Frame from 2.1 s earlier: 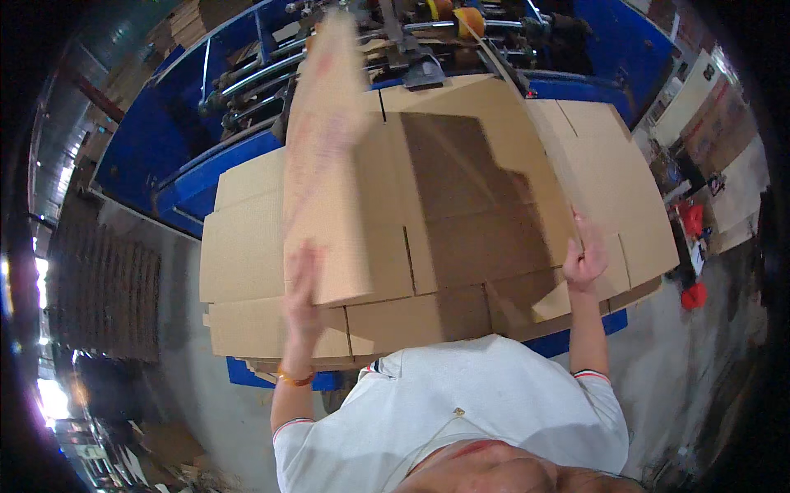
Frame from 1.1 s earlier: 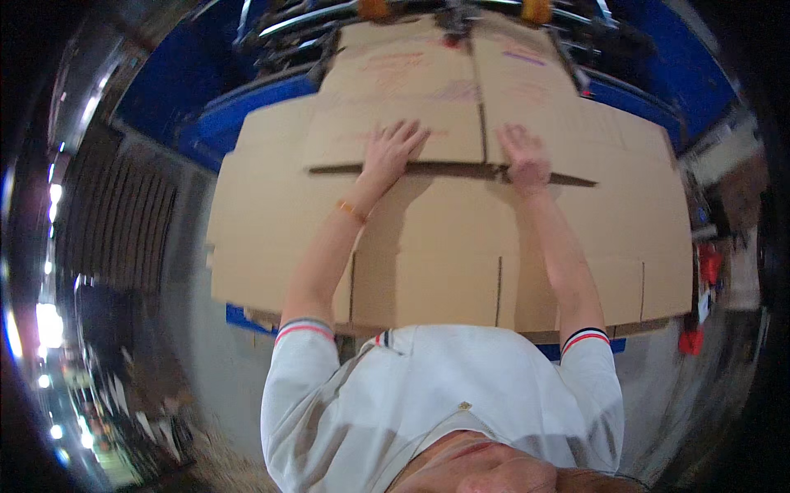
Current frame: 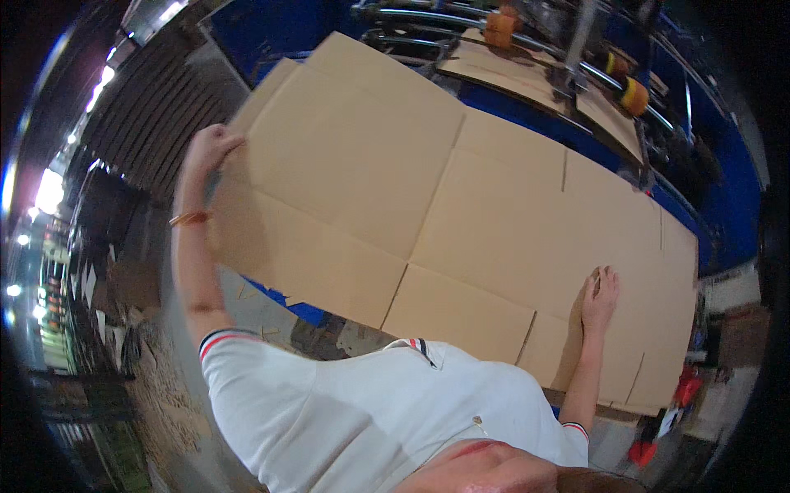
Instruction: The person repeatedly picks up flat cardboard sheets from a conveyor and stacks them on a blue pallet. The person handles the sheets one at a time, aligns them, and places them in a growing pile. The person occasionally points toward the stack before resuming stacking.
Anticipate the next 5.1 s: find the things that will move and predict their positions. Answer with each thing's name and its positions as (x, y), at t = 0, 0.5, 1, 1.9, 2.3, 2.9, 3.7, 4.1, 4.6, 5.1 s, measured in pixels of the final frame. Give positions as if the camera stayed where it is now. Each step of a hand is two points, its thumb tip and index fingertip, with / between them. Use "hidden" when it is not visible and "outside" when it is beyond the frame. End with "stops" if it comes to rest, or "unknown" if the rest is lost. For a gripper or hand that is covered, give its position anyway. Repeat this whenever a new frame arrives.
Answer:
printed brown cardboard box blank: (457, 222) (491, 231) (547, 243) (537, 185) (535, 140) (541, 87) (541, 87) (541, 87) hidden hidden
printed brown cardboard box blank: hidden hidden (536, 298) (536, 298) (536, 298) (459, 233) (490, 248) (523, 246) (581, 271) (546, 231)
left hand: (240, 141)/(231, 140) (261, 230)/(241, 206) (325, 211)/(323, 199) (452, 219)/(488, 208) (478, 167)/(500, 154) (264, 165)/(251, 171) (206, 288)/(203, 224) (265, 186)/(255, 166) (376, 237)/(387, 204) (420, 267)/(459, 257)
right hand: (594, 282)/(603, 270) (633, 414)/(628, 412) (640, 380)/(650, 375) (533, 280)/(551, 248) (564, 217)/(578, 194) (591, 231)/(597, 224) (609, 355)/(622, 357) (621, 421)/(618, 414) (610, 344)/(627, 335) (515, 324)/(540, 294)

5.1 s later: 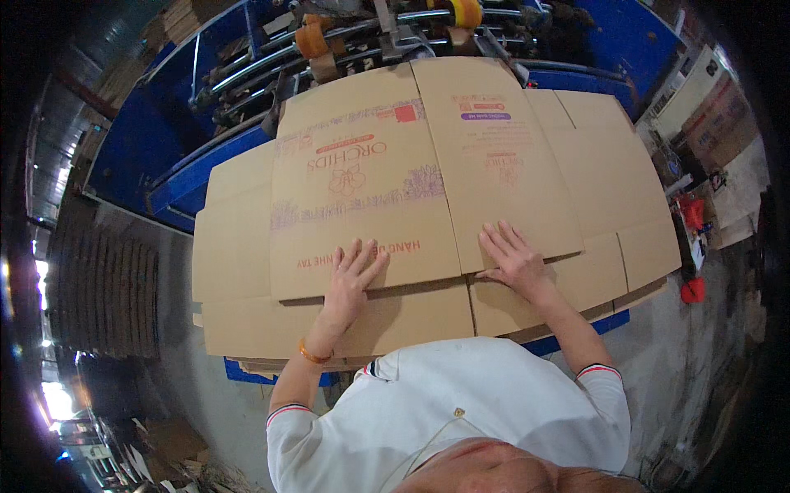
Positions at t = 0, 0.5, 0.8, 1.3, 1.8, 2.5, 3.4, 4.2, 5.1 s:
printed brown cardboard box blank: (422, 179) (399, 90) (365, 64) (365, 64) (365, 64) hidden hidden hidden hidden
printed brown cardboard box blank: (426, 302) (426, 302) (426, 302) (371, 223) (361, 224) (386, 231) (376, 222) (411, 193) (371, 157)
left hand: (359, 283)/(385, 252) (348, 171)/(359, 144) (242, 228)/(223, 218) (204, 271)/(196, 280) (134, 277)/(135, 270) (231, 330)/(228, 338) (196, 311)/(181, 304) (353, 295)/(376, 267) (350, 220)/(362, 195)
right hand: (481, 277)/(485, 235) (470, 138)/(474, 111) (494, 156)/(497, 137) (511, 162)/(512, 149) (536, 201)/(539, 186) (638, 235)/(648, 237) (649, 289)/(643, 283) (466, 298)/(474, 252) (456, 217)/(459, 175)

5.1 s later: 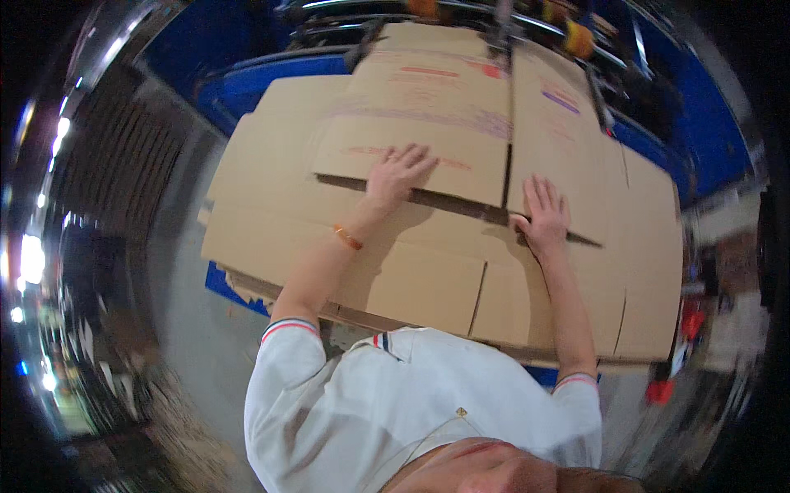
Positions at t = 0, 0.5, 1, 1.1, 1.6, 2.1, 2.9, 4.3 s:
printed brown cardboard box blank: (463, 123) (467, 114) (465, 83) (473, 75) (472, 40) (472, 40) (472, 40) hidden
printed brown cardboard box blank: (438, 240) (438, 240) (438, 240) (438, 240) (398, 177) (388, 180) (464, 193) (491, 112)
left hand: (411, 173)/(434, 155) (438, 157)/(446, 133) (422, 123)/(395, 88) (416, 105)/(384, 76) (232, 167)/(218, 178) (153, 189)/(161, 166) (264, 199)/(255, 187) (407, 149)/(433, 134)
right hand: (510, 216)/(530, 179) (525, 184)/(542, 151) (546, 145)/(570, 123) (551, 129)/(582, 115) (558, 134)/(578, 121) (562, 202)/(584, 184) (642, 358)/(644, 348) (514, 189)/(531, 164)

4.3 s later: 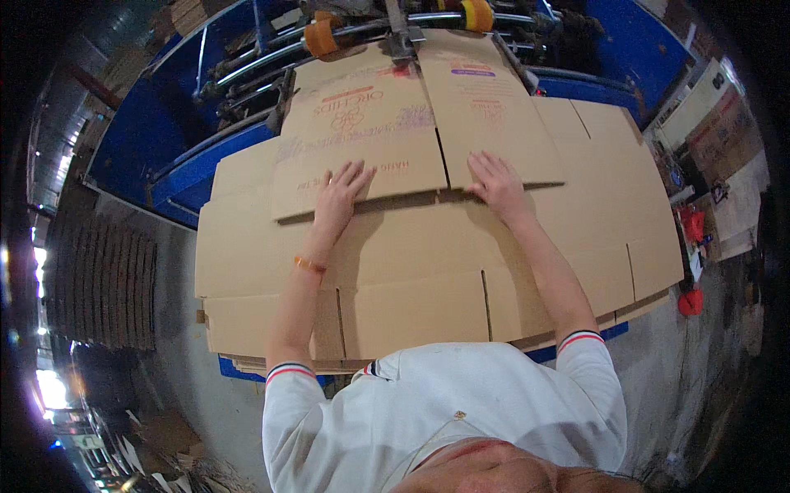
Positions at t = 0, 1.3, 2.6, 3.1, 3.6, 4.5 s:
printed brown cardboard box blank: (417, 123) (386, 64) hidden hidden hidden hidden
printed brown cardboard box blank: (432, 234) (362, 235) (429, 208) (422, 177) (393, 87) (370, 67)
printed brown cardboard box blank: hidden hidden (422, 328) (422, 328) (422, 328) (356, 233)
left hand: (350, 193)/(369, 169) (131, 290)/(143, 272) (359, 304)/(380, 277) (352, 263)/(380, 238) (325, 175)/(323, 150) (168, 254)/(153, 259)
right hand: (470, 190)/(476, 158) (537, 219)/(545, 201) (533, 286)/(542, 247) (472, 268)/(472, 229) (474, 140)/(487, 112) (504, 168)/(506, 154)

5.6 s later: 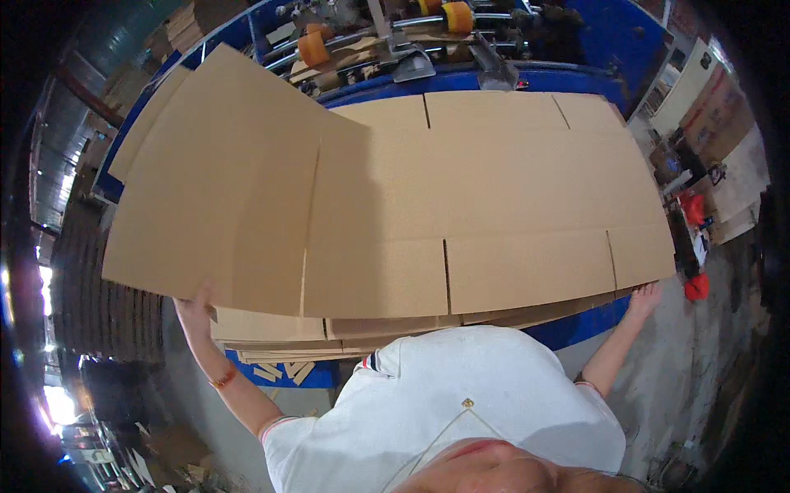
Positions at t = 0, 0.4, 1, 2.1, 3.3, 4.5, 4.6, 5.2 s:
printed brown cardboard box blank: (401, 203) (414, 204) (423, 174) (363, 80) (363, 80) hidden hidden hidden
printed brown cardboard box blank: (309, 328) (309, 328) (309, 328) (309, 328) (383, 232) (416, 175) (413, 158) (379, 105)
left hand: (204, 278)/(188, 264) (202, 280)/(182, 268) (307, 276)/(302, 250) (270, 208)/(256, 196) (244, 355)/(211, 339) (353, 269)/(373, 239) (351, 246)/(370, 219) (345, 165)/(341, 144)
right hand: (660, 282)/(654, 276) (667, 290)/(665, 281) (567, 224)/(575, 201) (503, 178)/(502, 157) (626, 253)/(641, 259) (471, 259)/(470, 229) (465, 238)/(462, 210) (463, 135)/(468, 109)

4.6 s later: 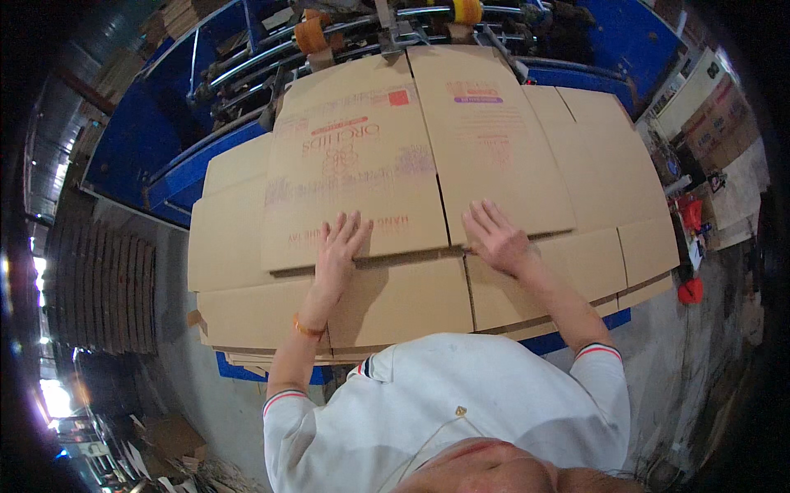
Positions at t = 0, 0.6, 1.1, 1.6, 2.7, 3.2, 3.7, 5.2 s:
printed brown cardboard box blank: (417, 154) (380, 93) (355, 53) (355, 53) (355, 53) hidden hidden hidden
printed brown cardboard box blank: (426, 277) (426, 277) (321, 257) (254, 265) (371, 207) (383, 181) (382, 141) (406, 254)
left hand: (347, 249)/(368, 220) (340, 158)/(336, 135) (201, 256)/(193, 264) (175, 258)/(163, 263) (188, 281)/(180, 274) (322, 279)/(336, 249) (332, 240)/(356, 213) (218, 274)/(218, 279)
right hand: (471, 243)/(469, 213) (470, 130)/(476, 102) (487, 127)/(492, 113) (494, 146)/(497, 134) (645, 301)/(643, 293) (523, 243)/(527, 213) (468, 227)/(469, 195) (488, 333)/(491, 307)

